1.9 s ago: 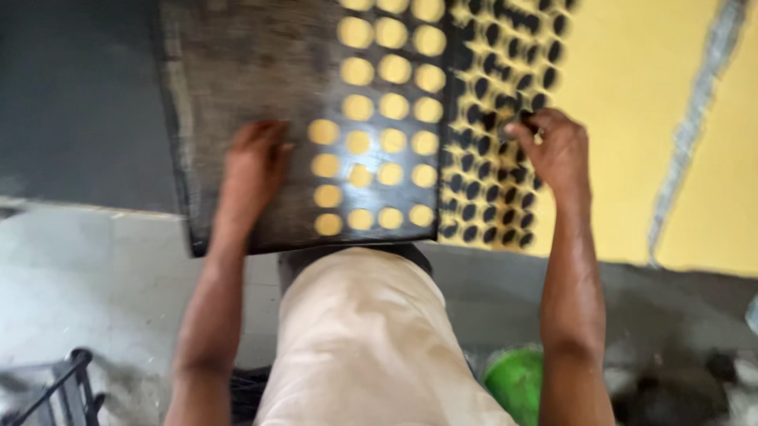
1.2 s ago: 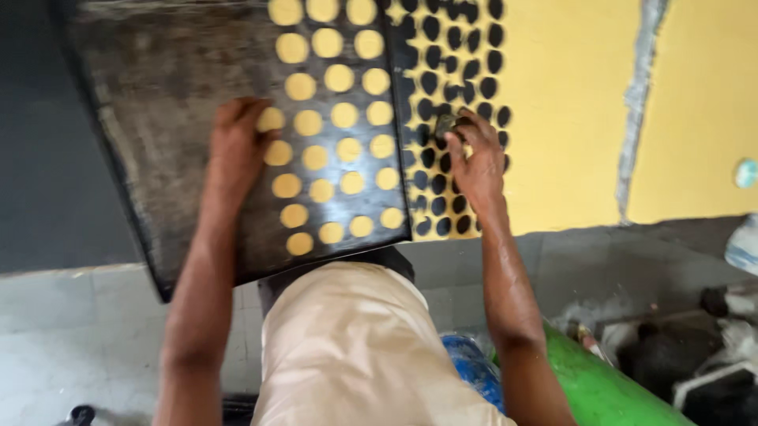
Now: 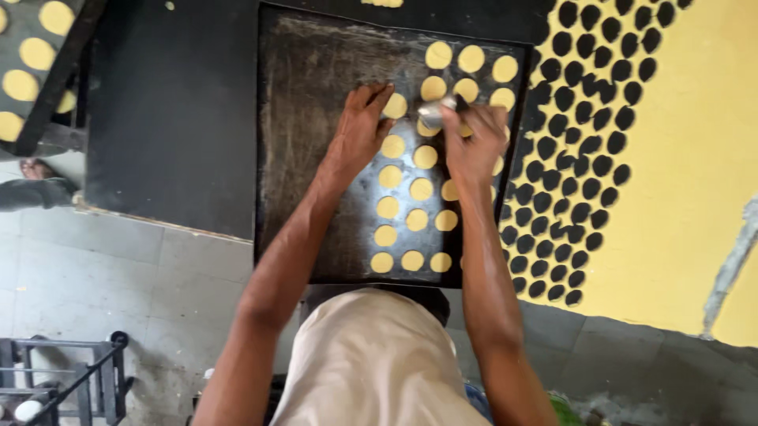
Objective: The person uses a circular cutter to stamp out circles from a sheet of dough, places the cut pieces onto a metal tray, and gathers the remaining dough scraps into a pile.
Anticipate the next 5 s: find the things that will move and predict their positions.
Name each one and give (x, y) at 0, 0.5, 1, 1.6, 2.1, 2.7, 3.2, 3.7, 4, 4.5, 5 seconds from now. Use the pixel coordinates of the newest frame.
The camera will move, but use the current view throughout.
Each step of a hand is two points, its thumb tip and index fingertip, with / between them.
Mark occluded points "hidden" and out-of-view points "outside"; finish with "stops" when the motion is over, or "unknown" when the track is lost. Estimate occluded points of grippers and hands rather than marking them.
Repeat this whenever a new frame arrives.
round metal cutter: (436, 112) (684, 171) (644, 161) (484, 114) (668, 148) (489, 99) (566, 116) (686, 127) (608, 112) (444, 98) (719, 115)
yellow dough circle: (394, 106) (421, 93) (416, 111) stops
yellow dough circle: hidden hidden hidden (398, 65) (412, 57) (429, 64) stops
yellow dough circle: hidden hidden hidden hidden hidden hidden hidden hidden hidden (368, 97) (392, 82)
left hand: (387, 117)/(389, 82) (425, 109)/(433, 82) (407, 102)/(414, 76) (396, 85)/(400, 48) (424, 73)/(423, 42) (370, 79)/(380, 53) (391, 77)/(382, 36) (391, 79)/(394, 54) (375, 95)/(380, 74) (360, 111)/(365, 76) (391, 107)/(389, 75)
right hand: (435, 107)/(448, 113) (695, 178)/(681, 177) (649, 155)/(661, 153) (487, 124)/(496, 123) (677, 157)/(667, 157) (468, 106)/(499, 102) (567, 132)/(572, 129) (702, 121)/(689, 125) (601, 116)/(619, 111) (447, 103)/(456, 104) (730, 127)/(718, 126)

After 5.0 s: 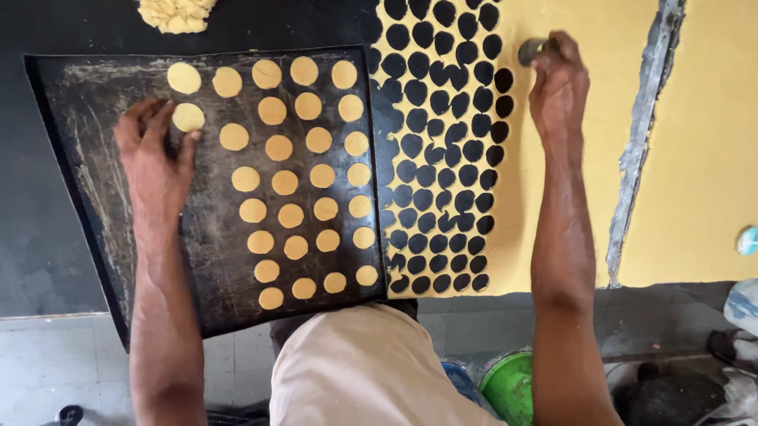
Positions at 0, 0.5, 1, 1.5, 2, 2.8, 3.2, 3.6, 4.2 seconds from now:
round metal cutter: (533, 52) (464, 70) (402, 94) (495, 12) (352, 106) (518, 27) outside (310, 142) (387, 143)
left hand: (195, 140)/(172, 109) (160, 174)/(149, 152) (155, 182)/(148, 163) (203, 171)/(200, 153) (181, 179)/(177, 157) (207, 167)/(172, 134) (200, 191)/(183, 172) (167, 222)/(160, 196) (210, 215)/(192, 186)
right hand: (546, 61)/(536, 63) (462, 61)/(479, 59) (415, 104)/(408, 106) (510, 7)/outside (344, 122)/(360, 104) (532, 25)/(519, 37) outside (306, 160)/(330, 142) (394, 138)/(397, 137)

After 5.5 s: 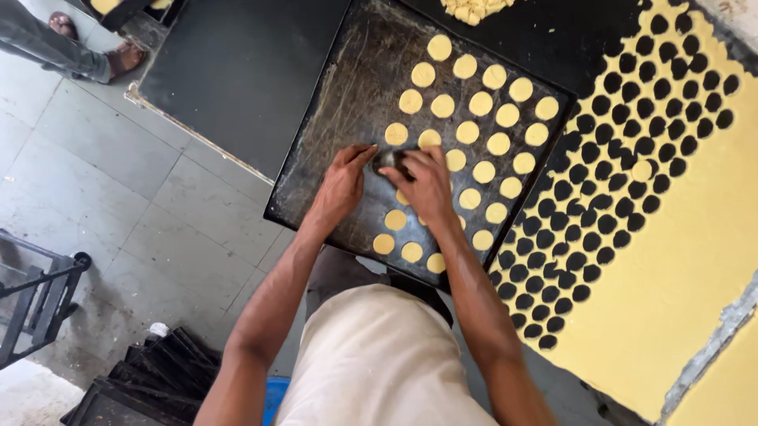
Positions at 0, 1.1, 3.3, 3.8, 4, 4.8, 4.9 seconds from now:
round metal cutter: (392, 162) hidden hidden (422, 237) (418, 261) (520, 336) (542, 348)
left hand: (359, 176)/(375, 151) (383, 191)/(382, 172) (354, 211)/(354, 193) (348, 217)/(363, 205) (374, 249)/(396, 231) (471, 255)/(482, 237) (531, 253)/(541, 244)

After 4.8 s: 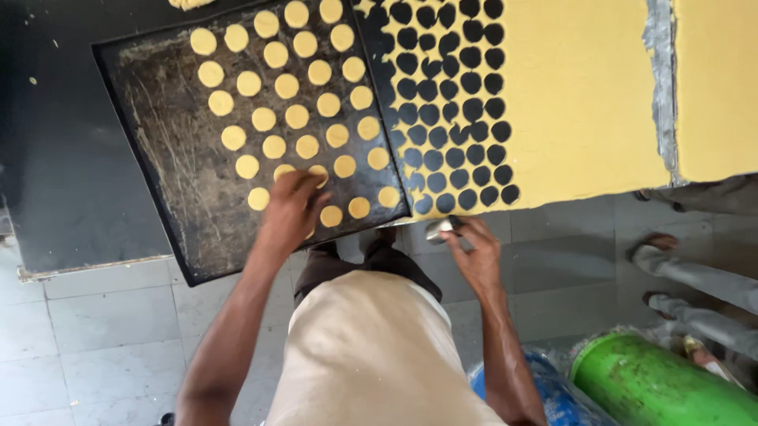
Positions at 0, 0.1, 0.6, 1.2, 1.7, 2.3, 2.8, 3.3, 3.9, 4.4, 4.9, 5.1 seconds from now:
round metal cutter: (441, 230) (469, 225) (525, 277) (425, 237) (391, 246) (492, 211) (533, 169) (411, 149) (234, 84) (548, 180) (530, 180) (382, 162)
yellow dough circle: outside outside (313, 29) (162, 73) (140, 57) (153, 21) (149, 39) stops
yellow dough circle: hidden hidden hidden hidden hidden hidden hidden hidden (153, 74) (168, 72) (153, 81) (153, 81)
left hand: (331, 198)/(326, 177) (382, 156)/(383, 142) (475, 3)/outside (170, 64)/(171, 57) (175, 68)/(133, 33) (174, 47)/(137, 11) (174, 112)/(162, 91) (160, 128)/(149, 109) (170, 99)/(147, 65) (182, 94)/(154, 67) (152, 134)/(140, 119) (159, 148)/(152, 123)
right hand: (442, 235)/(450, 229) (473, 229)/(480, 224) (530, 278)/(533, 276) (433, 240)/(440, 236) (393, 247)/(402, 241) (492, 226)/(496, 222) (541, 178)/(539, 172) (412, 140)/(426, 134) (238, 93)/(259, 97) (554, 192)/(551, 183) (531, 167)/(541, 162) (385, 158)/(400, 148)

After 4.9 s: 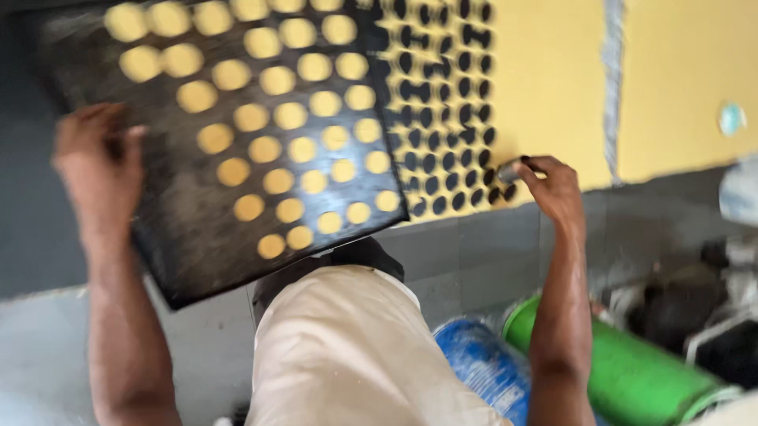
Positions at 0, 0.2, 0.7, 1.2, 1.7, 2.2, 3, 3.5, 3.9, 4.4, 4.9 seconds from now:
round metal cutter: (510, 172) (383, 159) (230, 103) (524, 154) (496, 153) (160, 159) (512, 125) (351, 174) (233, 178) (501, 125) (492, 109)
yellow dough circle: hidden hidden (149, 121) (141, 111) (119, 122) stops
yellow dough circle: hidden hidden hidden hidden hidden (145, 183) (134, 161) stops
yellow dough circle: hidden hidden hidden hidden hidden hidden hidden hidden (173, 202) (155, 190) (142, 203)
left hand: (138, 133)/(124, 117) (144, 149)/(136, 121) (160, 143)/(133, 108) (156, 144)/(133, 114) (148, 176)/(132, 156) (144, 199)/(130, 166) (158, 190)/(139, 168) (157, 224)/(148, 199) (179, 215)/(164, 186) (172, 206)/(141, 182) (150, 245)/(130, 231)
right hand: (512, 160)/(519, 155) (388, 155)/(400, 145) (229, 117)/(246, 115) (527, 163)/(525, 159) (495, 147)/(504, 141) (167, 168)/(188, 163) (520, 125)/(509, 129) (351, 172)/(366, 160) (230, 182)/(244, 170) (511, 127)/(500, 131) (485, 102)/(496, 96)

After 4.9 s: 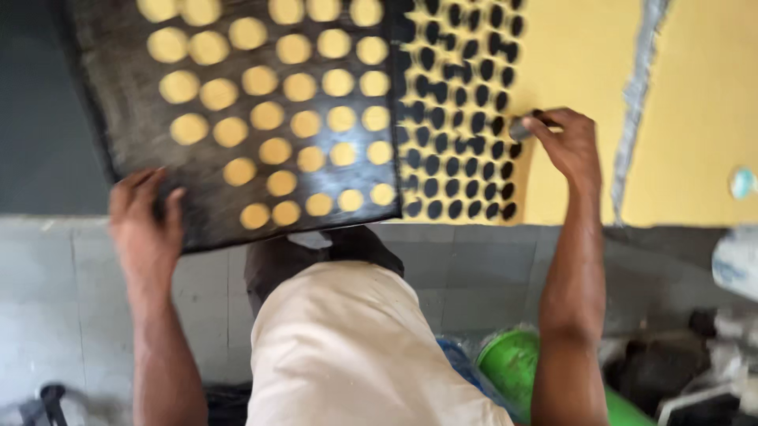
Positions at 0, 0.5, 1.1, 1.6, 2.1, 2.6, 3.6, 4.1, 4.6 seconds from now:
round metal cutter: (525, 127) (359, 176) (514, 110) (392, 158) (301, 148) (534, 99) (239, 217) (414, 239) (482, 251)
yellow dough circle: hidden hidden hidden hidden (200, 190) (182, 197) (207, 203) stops
yellow dough circle: hidden hidden hidden hidden hidden hidden (214, 249) (224, 256) (235, 262)
left hand: (180, 192)/(165, 174) (206, 202)/(202, 179) (226, 190)/(224, 170) (169, 205)/(170, 182) (196, 206)/(186, 176) (182, 211)/(168, 185) (200, 255)/(202, 225) (276, 224)/(273, 199) (474, 169)/(487, 158)
right hand: (520, 119)/(530, 115) (370, 178)/(373, 170) (532, 109)/(520, 109) (388, 160)/(409, 150) (300, 151)/(308, 148) (538, 103)/(524, 104) (242, 213)/(254, 205) (422, 232)/(428, 236) (493, 250)/(496, 253)

